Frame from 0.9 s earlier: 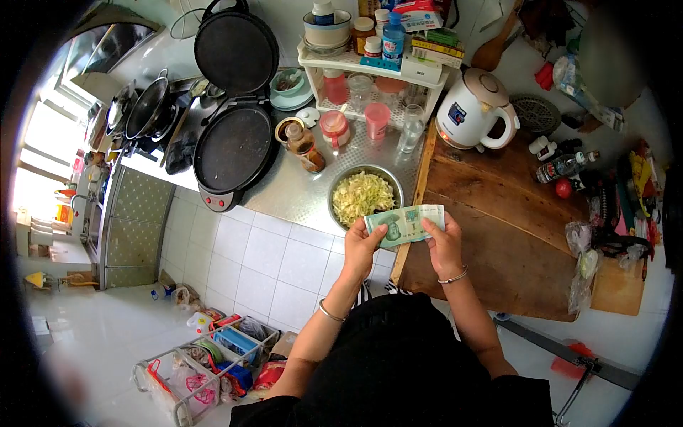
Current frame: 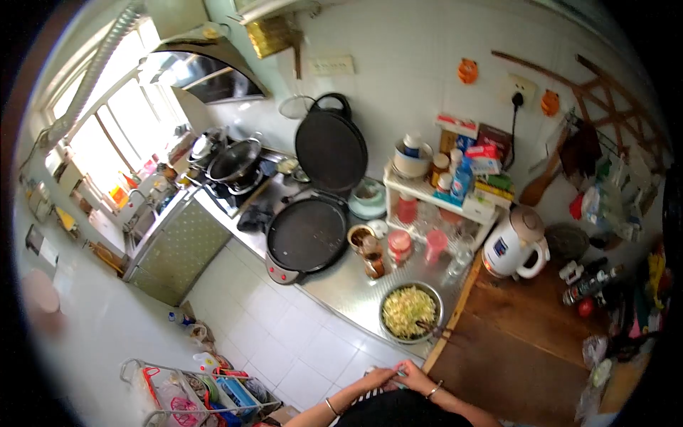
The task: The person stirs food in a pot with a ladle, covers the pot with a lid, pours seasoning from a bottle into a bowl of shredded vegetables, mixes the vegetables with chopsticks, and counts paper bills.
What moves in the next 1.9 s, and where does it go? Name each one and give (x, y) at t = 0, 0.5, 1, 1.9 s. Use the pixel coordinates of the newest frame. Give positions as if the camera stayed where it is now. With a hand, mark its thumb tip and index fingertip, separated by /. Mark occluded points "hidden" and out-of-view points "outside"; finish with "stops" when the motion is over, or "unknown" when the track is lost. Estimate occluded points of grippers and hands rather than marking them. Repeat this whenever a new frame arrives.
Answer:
left hand: (396, 368)/(398, 381) (366, 356)/(371, 355) (321, 412)/(320, 414) (358, 397)/(356, 400)
right hand: (392, 377)/(397, 369) (358, 366)/(361, 361) (402, 374)/(402, 371) (403, 381)/(401, 378)

